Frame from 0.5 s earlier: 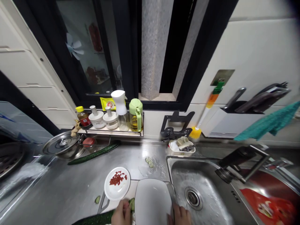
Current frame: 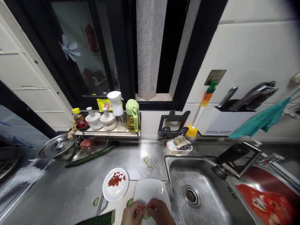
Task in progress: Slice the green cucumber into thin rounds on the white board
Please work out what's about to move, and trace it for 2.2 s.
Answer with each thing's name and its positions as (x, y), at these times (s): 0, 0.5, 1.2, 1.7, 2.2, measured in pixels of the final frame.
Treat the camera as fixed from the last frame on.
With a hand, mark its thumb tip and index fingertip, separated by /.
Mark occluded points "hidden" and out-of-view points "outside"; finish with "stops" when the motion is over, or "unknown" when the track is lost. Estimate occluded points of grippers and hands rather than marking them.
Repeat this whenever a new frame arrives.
half-moon cucumber slice: (145, 212) (147, 208) (150, 189) (149, 185) (150, 183)
left hand: (143, 208)/(143, 211) (149, 200)/(145, 206) (149, 191)/(148, 193) (146, 185)/(148, 187) (146, 188)/(151, 186)
right hand: (150, 210)/(148, 212) (152, 210)/(151, 212) (155, 196)/(154, 199) (154, 190)/(154, 193) (158, 194)/(154, 195)

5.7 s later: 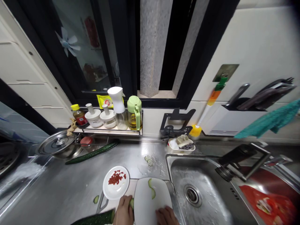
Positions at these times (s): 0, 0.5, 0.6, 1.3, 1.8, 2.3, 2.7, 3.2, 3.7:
half-moon cucumber slice: hidden hidden hidden (134, 213) (147, 212) (156, 202) (155, 184) (155, 184) hidden
half-moon cucumber slice: hidden hidden hidden (135, 207) (144, 209) (147, 199) (148, 191) stops
left hand: (127, 205)/(132, 196) (127, 205)/(132, 198) (127, 204)/(131, 199) (130, 204)/(133, 201) (142, 199)/(142, 211) (149, 198)/(147, 196) (145, 191)/(148, 192) (145, 191)/(148, 190) (146, 189)/(149, 189)

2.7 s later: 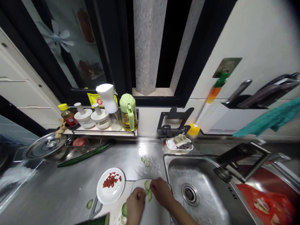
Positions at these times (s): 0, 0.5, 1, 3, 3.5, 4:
left hand: (141, 193)/(145, 195) (141, 193)/(144, 193) (142, 192)/(145, 191) (121, 212)/(122, 213) (121, 208)/(123, 211) (129, 212)/(126, 218)

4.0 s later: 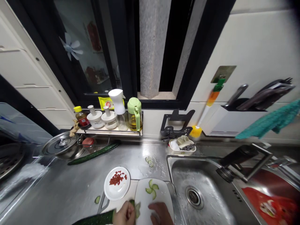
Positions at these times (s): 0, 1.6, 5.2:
half-moon cucumber slice: (137, 207) (162, 209) (161, 207)
half-moon cucumber slice: (137, 212) (168, 202) (168, 202)
left hand: (134, 208)/(132, 214) (157, 211)/(159, 213) (127, 208)/(129, 206)
right hand: (153, 216)/(148, 204) (171, 203)/(169, 206) unknown

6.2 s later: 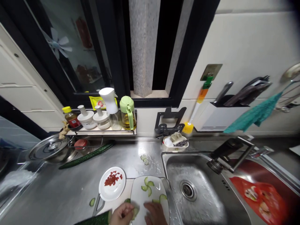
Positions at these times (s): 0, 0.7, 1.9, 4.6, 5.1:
half-moon cucumber slice: (135, 211) (147, 218) (159, 197) (157, 195) (157, 195)
half-moon cucumber slice: (135, 214) (149, 220) (163, 207) (162, 205) (162, 205)
left hand: (134, 207)/(132, 210) (144, 207)/(145, 218) (154, 196)/(157, 199) (124, 206)/(126, 206) (124, 207)/(126, 205)
right hand: (146, 215)/(143, 204) (152, 219)/(153, 220) (166, 205)/(163, 207) unknown

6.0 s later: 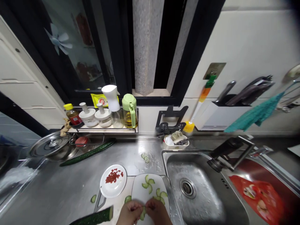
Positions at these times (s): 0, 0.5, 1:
half-moon cucumber slice: (143, 211) (146, 210) (147, 204)
half-moon cucumber slice: (142, 216) (149, 217) (151, 218)
left hand: (144, 205)/(142, 210) (146, 200)/(143, 210) (149, 204)/(145, 200)
right hand: (147, 209)/(147, 209) (150, 210)/(151, 210) (150, 211)/(152, 213)

